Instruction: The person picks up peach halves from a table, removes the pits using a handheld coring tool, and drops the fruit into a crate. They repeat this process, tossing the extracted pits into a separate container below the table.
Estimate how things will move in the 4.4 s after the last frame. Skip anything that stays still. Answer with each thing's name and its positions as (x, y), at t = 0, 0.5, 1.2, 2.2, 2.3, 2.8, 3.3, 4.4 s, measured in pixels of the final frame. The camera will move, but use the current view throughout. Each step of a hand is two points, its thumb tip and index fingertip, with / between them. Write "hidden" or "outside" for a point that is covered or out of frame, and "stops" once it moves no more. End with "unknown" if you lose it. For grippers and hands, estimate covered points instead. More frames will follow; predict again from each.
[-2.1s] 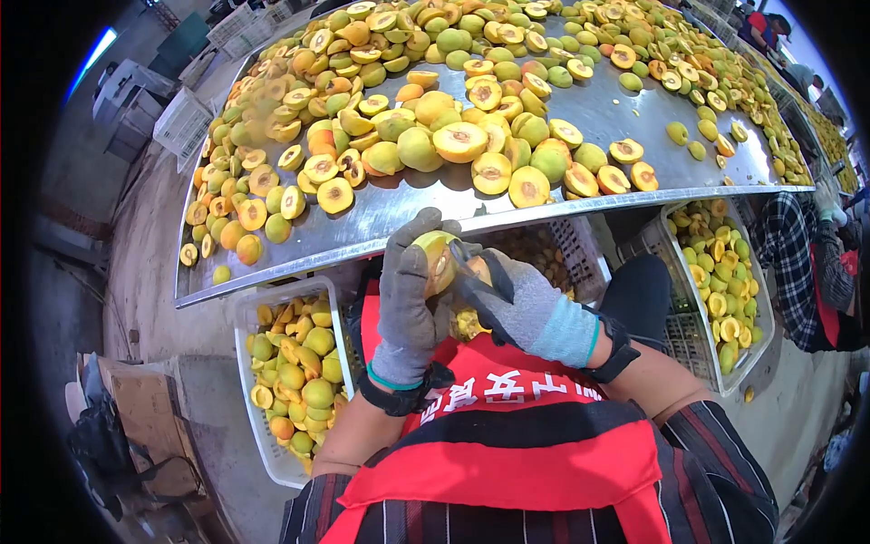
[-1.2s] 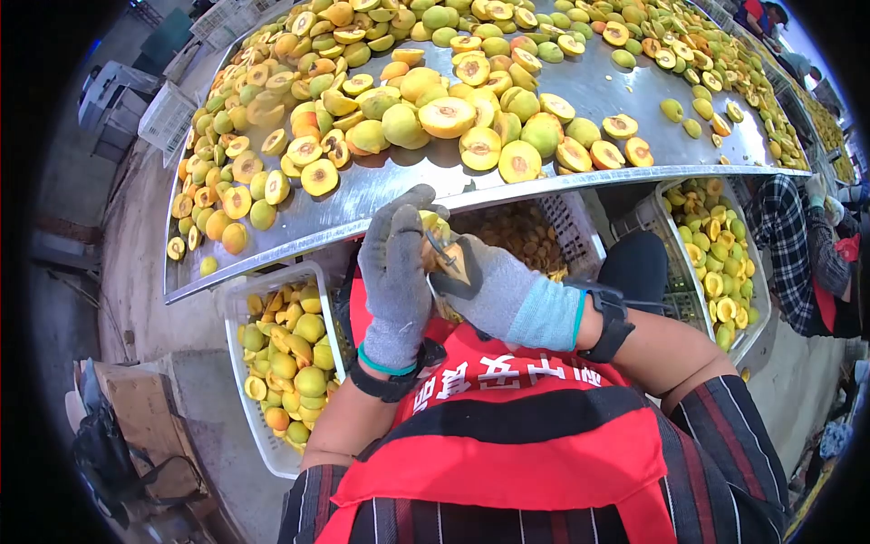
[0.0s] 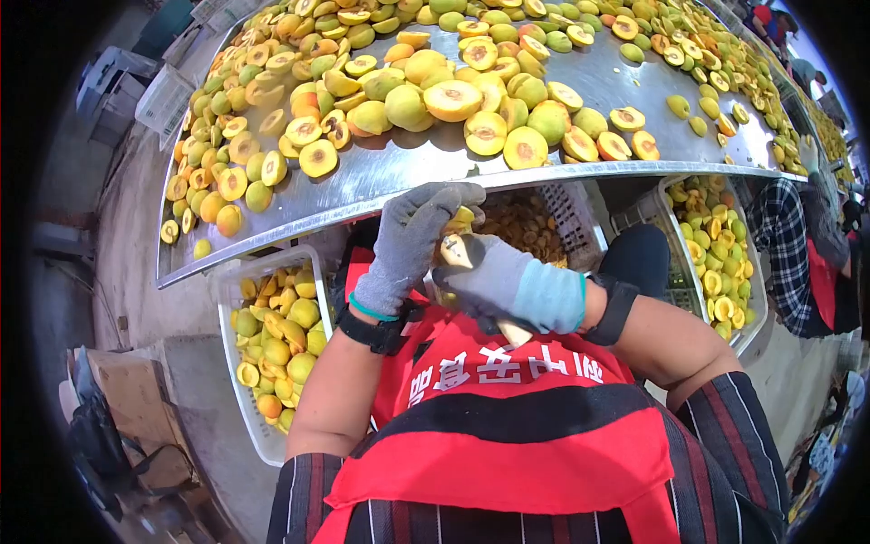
wooden-handled coring tool: (469, 269) (484, 277) (470, 284) (495, 258) (494, 256) (517, 251) (507, 258) (461, 254)
green-yellow peach half: (458, 223) (445, 222) (454, 225) (389, 224) (378, 234) hidden hidden hidden
yellow peach half: (318, 159) (318, 159) (318, 159) (318, 159) (318, 159) (318, 159) (379, 157) (435, 232)
left hand: (451, 194)/(475, 194) (443, 209)/(464, 187) (426, 196)/(466, 195) (331, 210)/(392, 187) (327, 221)/(376, 201) (266, 203)/(255, 208) (384, 166)/(368, 148) (410, 224)/(425, 199)
right hand: (432, 270)/(441, 269) (450, 259)/(459, 273) (436, 285)/(441, 305) (468, 243)/(468, 255) (470, 239)/(469, 250) (496, 239)/(496, 244) (484, 237)/(483, 246) (442, 272)/(450, 261)

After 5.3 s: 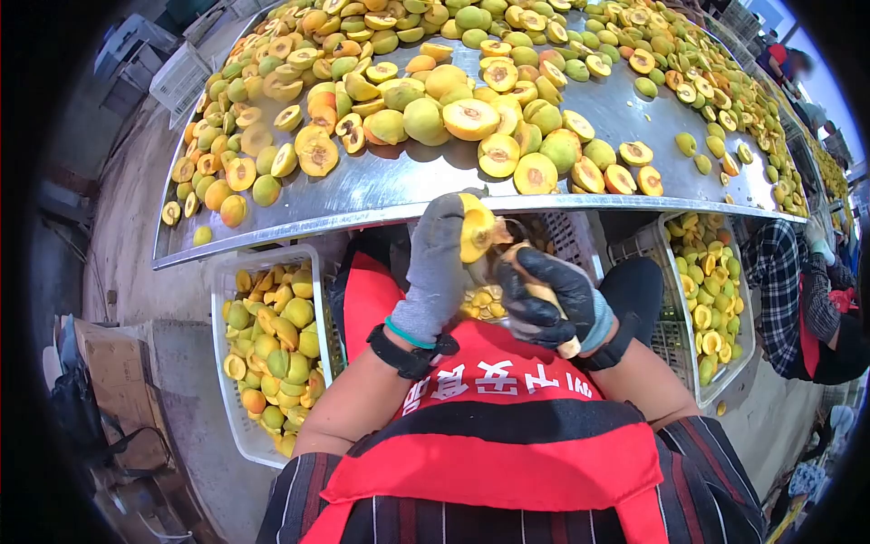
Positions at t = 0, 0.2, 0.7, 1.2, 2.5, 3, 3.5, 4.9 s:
wooden-handled coring tool: (537, 288) (542, 287) (539, 263) (524, 269) (479, 262) (487, 260) (477, 270) (467, 275)
orange-yellow peach half: (318, 156) (318, 156) (318, 156) (377, 163) (453, 237) (453, 236) (461, 240) (474, 248)
left hand: (449, 205)/(472, 195) (430, 205)/(456, 192) (276, 282)/(253, 257) (371, 170)/(361, 145) (434, 239)/(440, 197) (419, 220)/(441, 191) (440, 234)/(444, 202) (461, 233)/(476, 228)
right hand: (525, 253)/(514, 285) (533, 259)/(525, 287) (521, 274)/(530, 282) (509, 281)/(517, 282) (457, 278)/(470, 260) (457, 274)/(470, 274) (452, 287)/(461, 271) (456, 302)/(457, 291)

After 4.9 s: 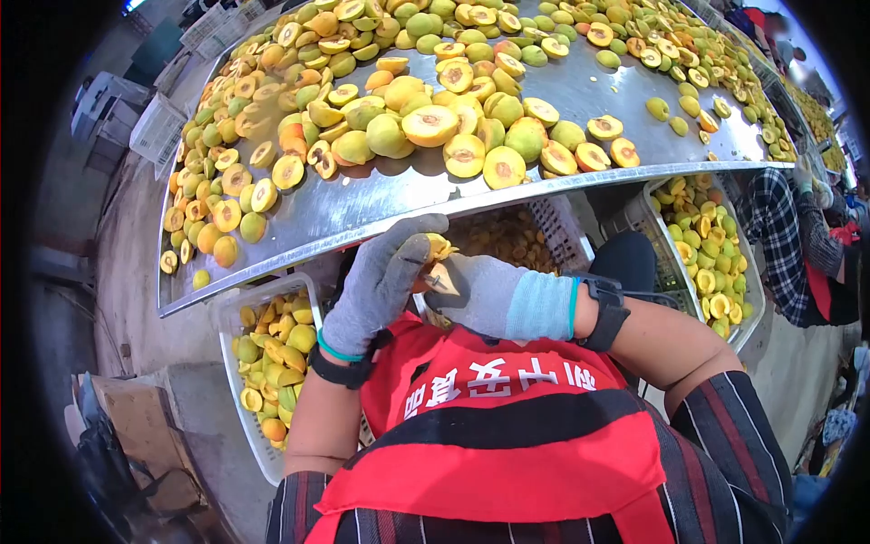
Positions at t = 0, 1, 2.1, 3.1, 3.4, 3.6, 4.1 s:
wooden-handled coring tool: (442, 279) (458, 266) (498, 290) (521, 295) (523, 286) (519, 283) (502, 272)
orange-yellow peach half: (435, 253) (438, 217) (457, 224) (457, 221) (430, 212) (436, 215) (437, 225)
left hand: (421, 240)/(440, 232) (412, 192)/(437, 185) (422, 199)/(449, 191) (415, 197)/(442, 183) (372, 197)/(425, 178) (380, 199)/(426, 179) (396, 205)/(429, 185)
right hand: (434, 307)/(436, 296) (427, 269)/(435, 286) (451, 264)/(457, 282) (490, 280)/(486, 291) (509, 267)/(492, 276) (506, 253)/(496, 277) (478, 258)/(478, 263)

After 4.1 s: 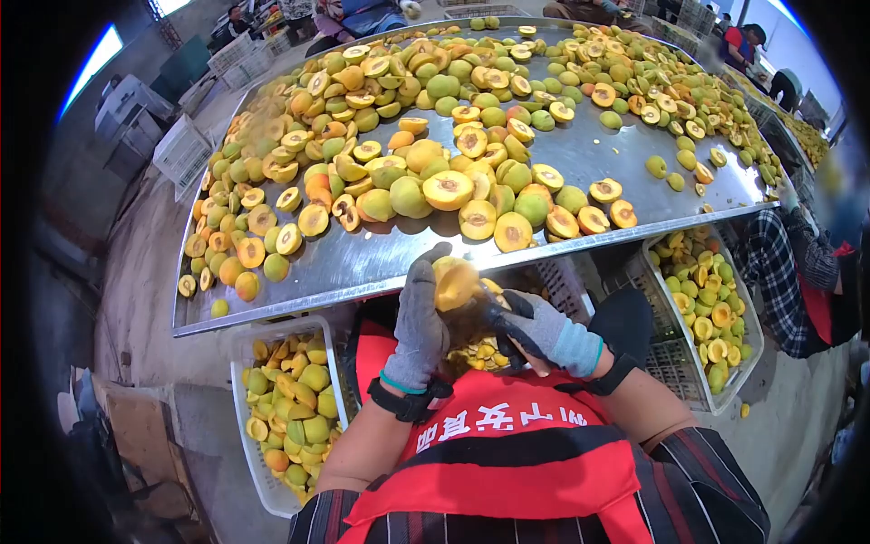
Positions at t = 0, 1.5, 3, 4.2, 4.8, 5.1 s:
wooden-handled coring tool: (508, 326) (523, 333) (481, 336) (485, 338) (482, 335) (447, 341)
left hand: (420, 266)/(448, 249) (311, 390)/(294, 374) (276, 465)/(263, 465) (354, 496)/(345, 489) (325, 420)/(302, 406) (303, 384)/(283, 372)
right hand: (488, 314)/(488, 318) (528, 305)/(507, 320) (469, 310)/(457, 296) (478, 315)/(466, 312) (472, 334)/(467, 318) (442, 330)/(436, 329)

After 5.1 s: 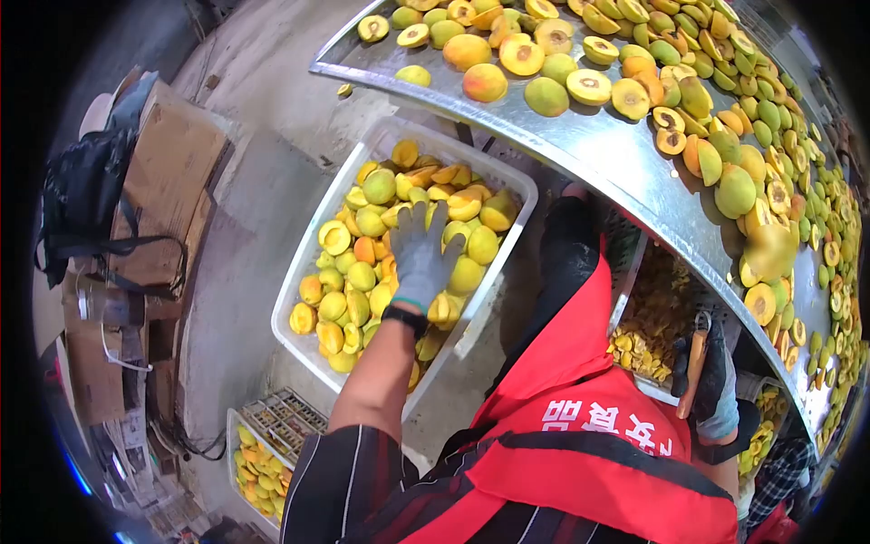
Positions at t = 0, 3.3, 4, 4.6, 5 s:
wooden-handled coring tool: (695, 362) (711, 394) (737, 407) (773, 405) (757, 407)
yellow peach half with green skin: (754, 267) (754, 267) (754, 267) (787, 320) (784, 371)
left hand: (458, 240)/(443, 208) (416, 279)/(389, 254) (758, 278)/(748, 244) (791, 323)/(788, 298) (779, 380)/(785, 344)
right hand: (702, 351)/(691, 340) (721, 376)/(703, 379) (762, 382)/(732, 387) (788, 386)/(778, 377) (777, 382)/(764, 372)

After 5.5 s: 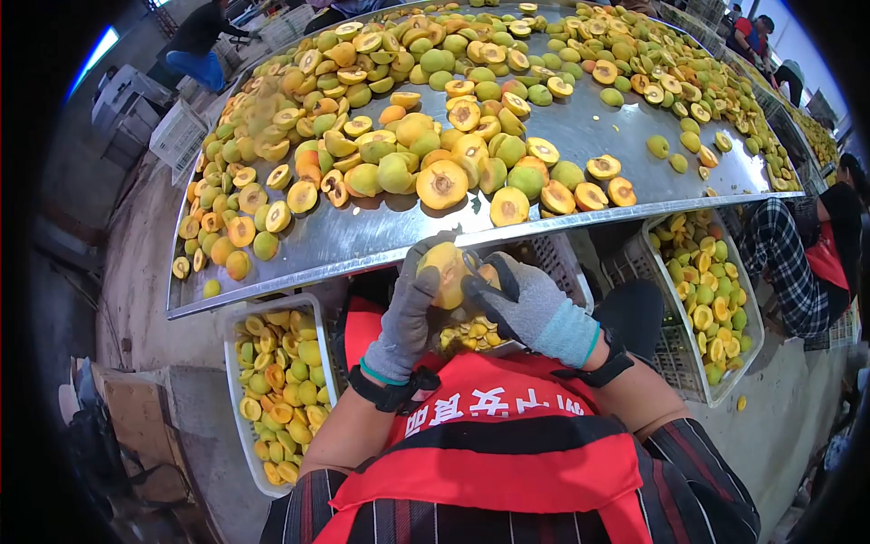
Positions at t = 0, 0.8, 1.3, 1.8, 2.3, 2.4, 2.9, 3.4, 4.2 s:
wooden-handled coring tool: (488, 277) (481, 302) (478, 300) (471, 286) (487, 319) (486, 320) (470, 286) (471, 307) (469, 321)
left hand: (415, 262)/(453, 241) (435, 258)/(453, 243) (440, 257)/(449, 240) (453, 250)/(444, 226) (452, 254)/(456, 233) (451, 252)/(454, 229) (447, 249)/(445, 229) (417, 236)/(444, 233) (445, 251)/(468, 258)
right hand: (471, 289)/(487, 273) (453, 314)/(457, 304) (454, 309)/(463, 299) (451, 299)/(462, 278) (452, 307)/(456, 314) (449, 305)/(454, 307) (446, 301)/(447, 286) (439, 311)/(444, 316) (429, 321)/(442, 336)

